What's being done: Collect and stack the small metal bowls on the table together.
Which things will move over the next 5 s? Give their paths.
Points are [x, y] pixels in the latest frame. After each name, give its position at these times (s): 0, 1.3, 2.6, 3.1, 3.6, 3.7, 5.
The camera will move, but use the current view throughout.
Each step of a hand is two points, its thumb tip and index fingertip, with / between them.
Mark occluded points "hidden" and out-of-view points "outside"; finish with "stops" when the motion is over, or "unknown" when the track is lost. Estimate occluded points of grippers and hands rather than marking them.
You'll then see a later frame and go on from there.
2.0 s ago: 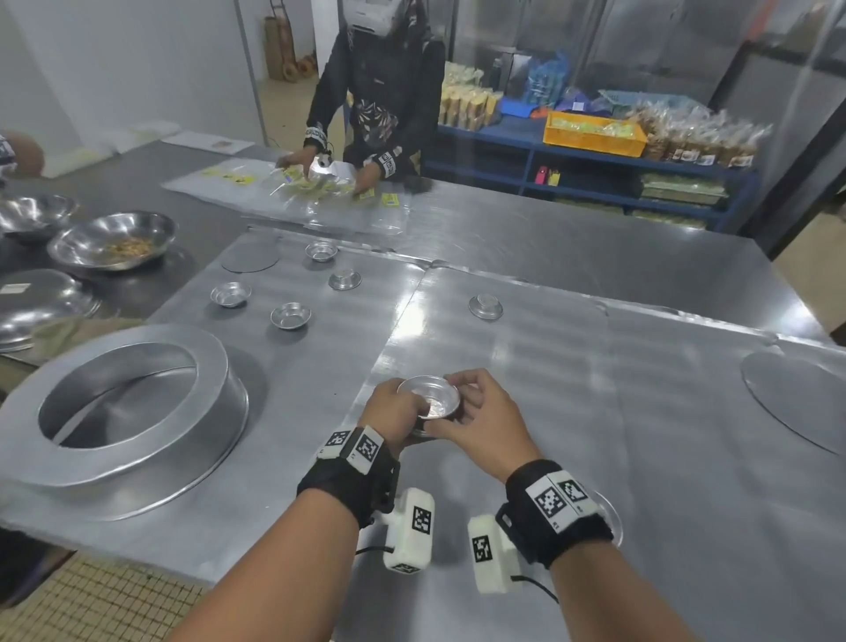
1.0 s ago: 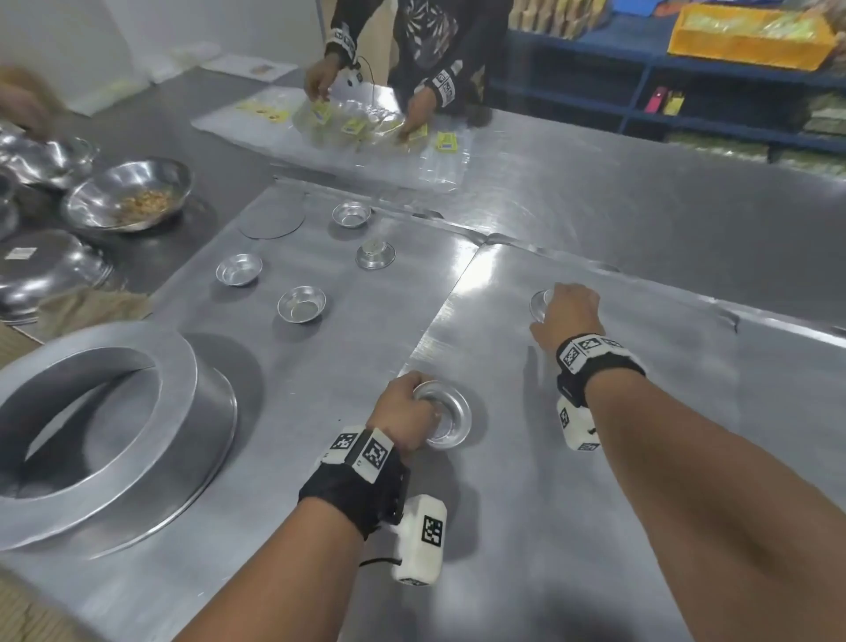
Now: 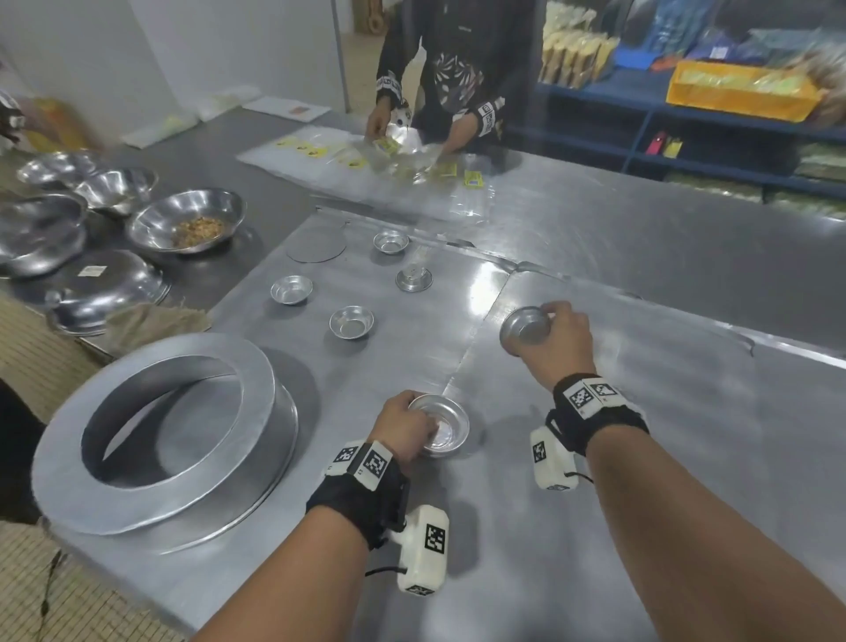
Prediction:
stack of small metal bowls: [439, 424] [325, 375] [271, 343] [302, 363] [319, 366] [315, 365] [219, 321]
small metal bowl: [525, 330] [324, 362] hidden hidden hidden hidden hidden
small metal bowl: [352, 322] [352, 322] [340, 300] [318, 317] [319, 353] [314, 354] hidden
left hand: [435, 429]/[441, 410] [316, 375]/[328, 343] [257, 351]/[280, 330] [291, 299]/[318, 325] [318, 366]/[331, 352] [312, 366]/[324, 349] [214, 313]/[218, 305]
right hand: [506, 339]/[541, 309] [354, 389]/[351, 348] [321, 319]/[352, 280] [292, 341]/[324, 287] [286, 390]/[308, 326] [280, 392]/[304, 325] [267, 309]/[297, 283]

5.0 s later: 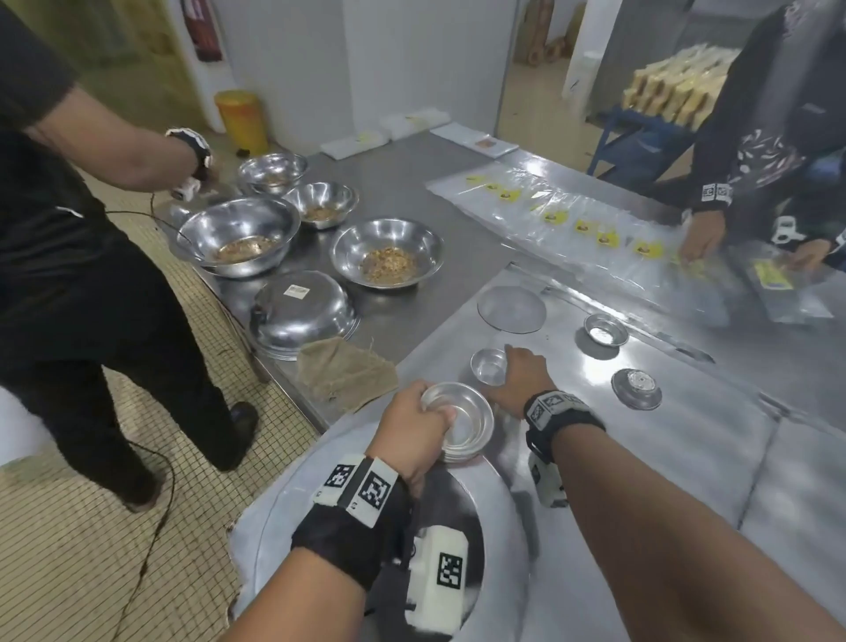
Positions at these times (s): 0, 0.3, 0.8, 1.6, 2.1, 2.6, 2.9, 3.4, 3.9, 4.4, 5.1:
stack of small metal bowls: [457, 422] [449, 423] [509, 459] [719, 609] [678, 580] [642, 553] [631, 535] [626, 535] [661, 567] [704, 603] [625, 500]
small metal bowl: [490, 367] [486, 368] [555, 375] [725, 580] hidden hidden hidden hidden hidden hidden hidden
small metal bowl: [636, 388] [636, 388] [636, 388] [636, 388] [636, 388] [636, 388] [636, 388] [654, 400] [725, 510] [712, 575] hidden
left hand: [454, 411]/[458, 400] [446, 413]/[450, 401] [505, 451]/[509, 436] [716, 597]/[704, 571] [667, 580]/[679, 545] [625, 541]/[630, 518] [617, 533]/[621, 507] [617, 534]/[615, 504] [665, 523]/[657, 530] [693, 583]/[690, 550] [615, 504]/[621, 477]
right hand: [471, 388]/[502, 360] [469, 387]/[496, 352] [529, 399]/[560, 350] outside/[709, 528] [714, 620]/[693, 513] [662, 436]/[672, 401] [621, 405]/[643, 378] [643, 419]/[669, 386] [698, 535]/[748, 489] [724, 639]/[761, 578] [649, 499]/[648, 460]

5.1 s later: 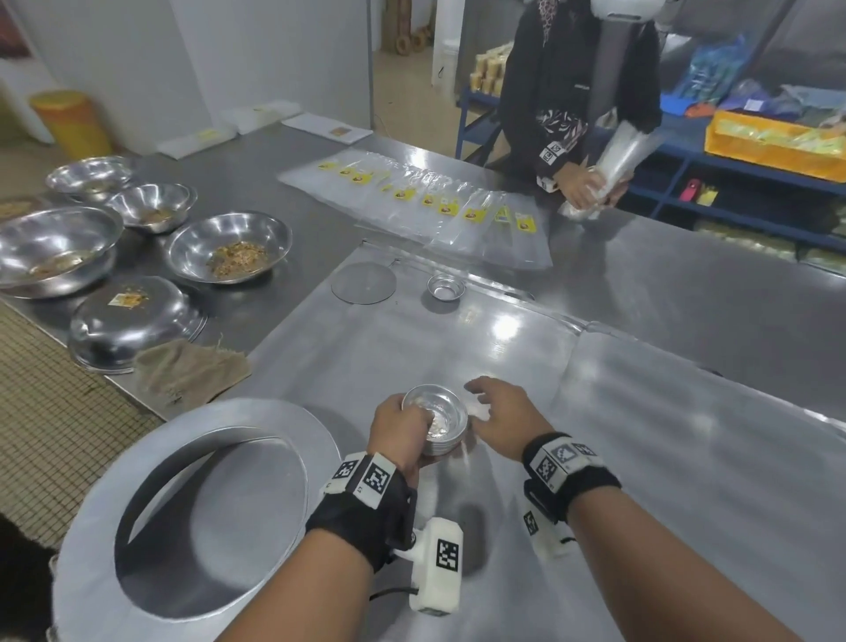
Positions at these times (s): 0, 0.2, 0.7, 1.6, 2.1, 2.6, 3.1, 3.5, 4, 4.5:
stack of small metal bowls: [435, 420] [427, 399] [412, 374] [423, 394] [500, 464] [611, 538] outside outside outside outside
small metal bowl: [446, 287] [446, 287] [440, 285] [444, 313] [510, 418] [622, 534] hidden hidden hidden hidden
left hand: [426, 425]/[432, 403] [420, 404]/[423, 383] [404, 383]/[402, 363] [422, 395]/[421, 380] [488, 381]/[500, 410] [588, 530]/[588, 501] outside/[688, 618] outside outside outside/[745, 626]
right hand: [464, 416]/[465, 386] [462, 366]/[466, 342] [429, 297]/[456, 281] [428, 330]/[450, 300] [486, 442]/[496, 381] [597, 580]/[594, 479] outside outside outside outside

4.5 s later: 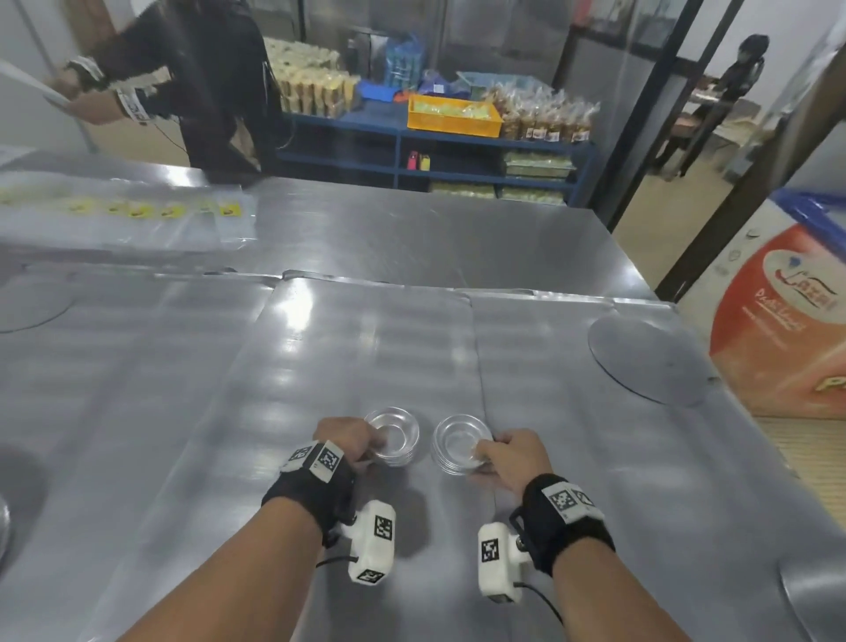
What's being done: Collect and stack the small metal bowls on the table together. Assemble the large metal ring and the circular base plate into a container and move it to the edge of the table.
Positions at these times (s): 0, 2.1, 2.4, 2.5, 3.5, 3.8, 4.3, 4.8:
stack of small metal bowls: [393, 436] [429, 262] stops
stack of small metal bowls: [461, 442] [459, 264] stops
large metal ring: [4, 529] [4, 529] [4, 529] [4, 529] [4, 529] outside [26, 475] [222, 391]
left hand: [384, 438]/[372, 433] [419, 258]/[413, 262] [407, 261]/[404, 265] [399, 265]/[395, 271] outside outside outside [14, 506]/outside
right hand: [475, 461]/[476, 456] [461, 266]/[473, 271] [460, 266]/[466, 270] [454, 268]/[458, 271] outside outside outside [201, 447]/[261, 409]

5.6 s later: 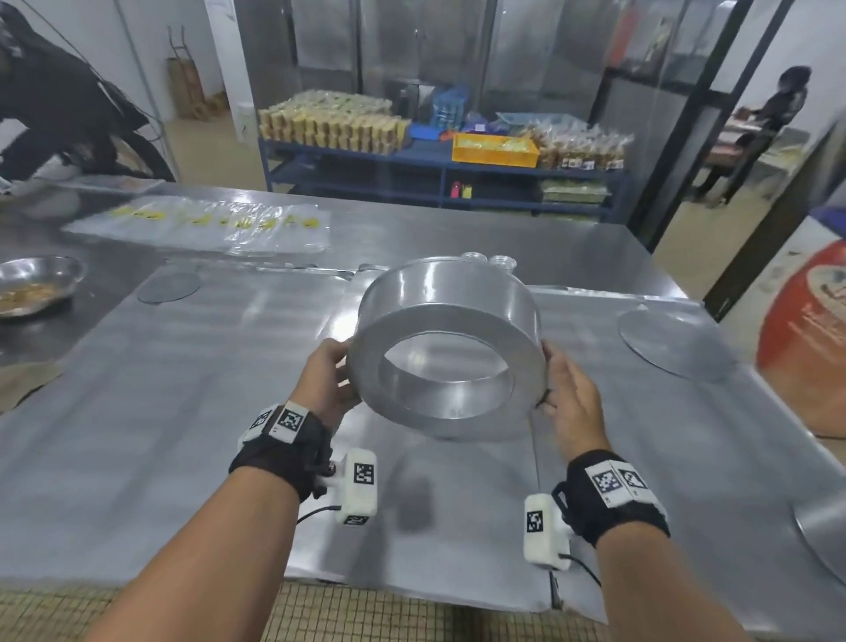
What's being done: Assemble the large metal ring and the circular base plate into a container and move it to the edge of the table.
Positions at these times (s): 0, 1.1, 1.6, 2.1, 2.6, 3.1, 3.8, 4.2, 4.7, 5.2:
large metal ring: [448, 349] [442, 457] [433, 463] [434, 489] stops
large circular metal base plate: [675, 343] [675, 343] [675, 343] [675, 343] [675, 343] [675, 343] [671, 343] [689, 307] [605, 264] [483, 339]
left hand: [352, 356]/[375, 352] [370, 455]/[385, 412] [409, 409]/[390, 413] [552, 325]/[531, 327] [666, 328]/[648, 321] [658, 342]/[625, 334] [670, 327]/[615, 312] [672, 306]/[632, 273] [582, 272]/[540, 223] [456, 323]/[417, 285]
right hand: [544, 350]/[537, 340] [547, 448]/[549, 441] [550, 439]/[549, 438] [586, 390]/[596, 394] [731, 366]/[739, 365] [694, 344]/[717, 348] [707, 347]/[743, 327] [720, 327]/[768, 305] [638, 291]/[692, 259] [526, 347]/[556, 312]

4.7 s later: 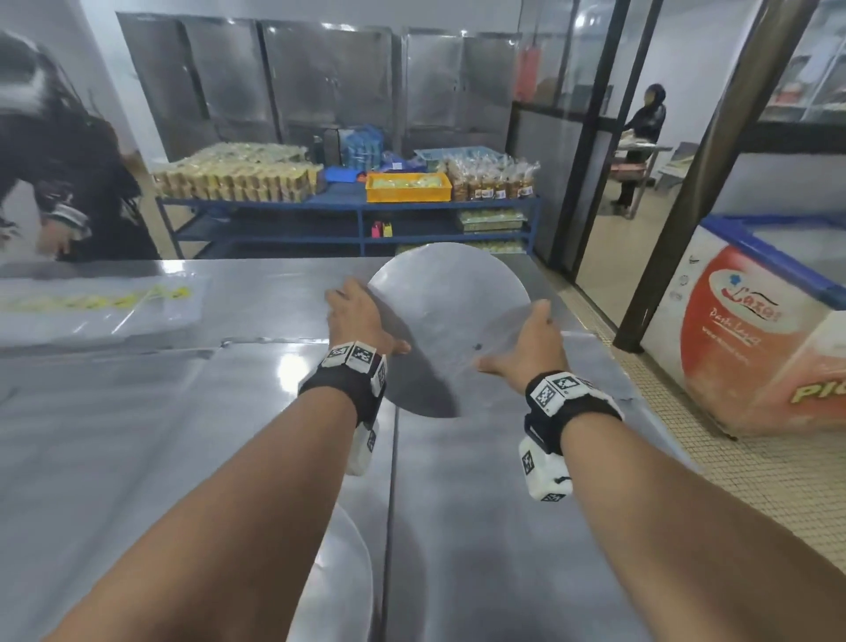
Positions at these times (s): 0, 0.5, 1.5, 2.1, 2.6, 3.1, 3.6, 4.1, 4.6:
large metal ring: [330, 582] [330, 582] [330, 582] [320, 566] [351, 478] [415, 390] [460, 330] [457, 282] [450, 296]
large circular metal base plate: [447, 328] [278, 461] [239, 623] outside [295, 529] [401, 397] [463, 322] [460, 286] [455, 299]
left hand: [411, 346]/[357, 295] [231, 446]/[185, 399] [166, 576]/[176, 546] [111, 633]/[119, 626] [176, 546]/[192, 549] [335, 442]/[342, 428] [433, 362]/[431, 361] [441, 299]/[433, 299] [433, 301]/[418, 314]
right hand: [471, 364]/[526, 319] [322, 465]/[371, 406] [309, 546]/[325, 542] [363, 590]/[355, 582] [382, 545]/[387, 522] [441, 449]/[446, 436] [493, 361]/[496, 348] [479, 307]/[481, 305] [473, 295]/[475, 311]

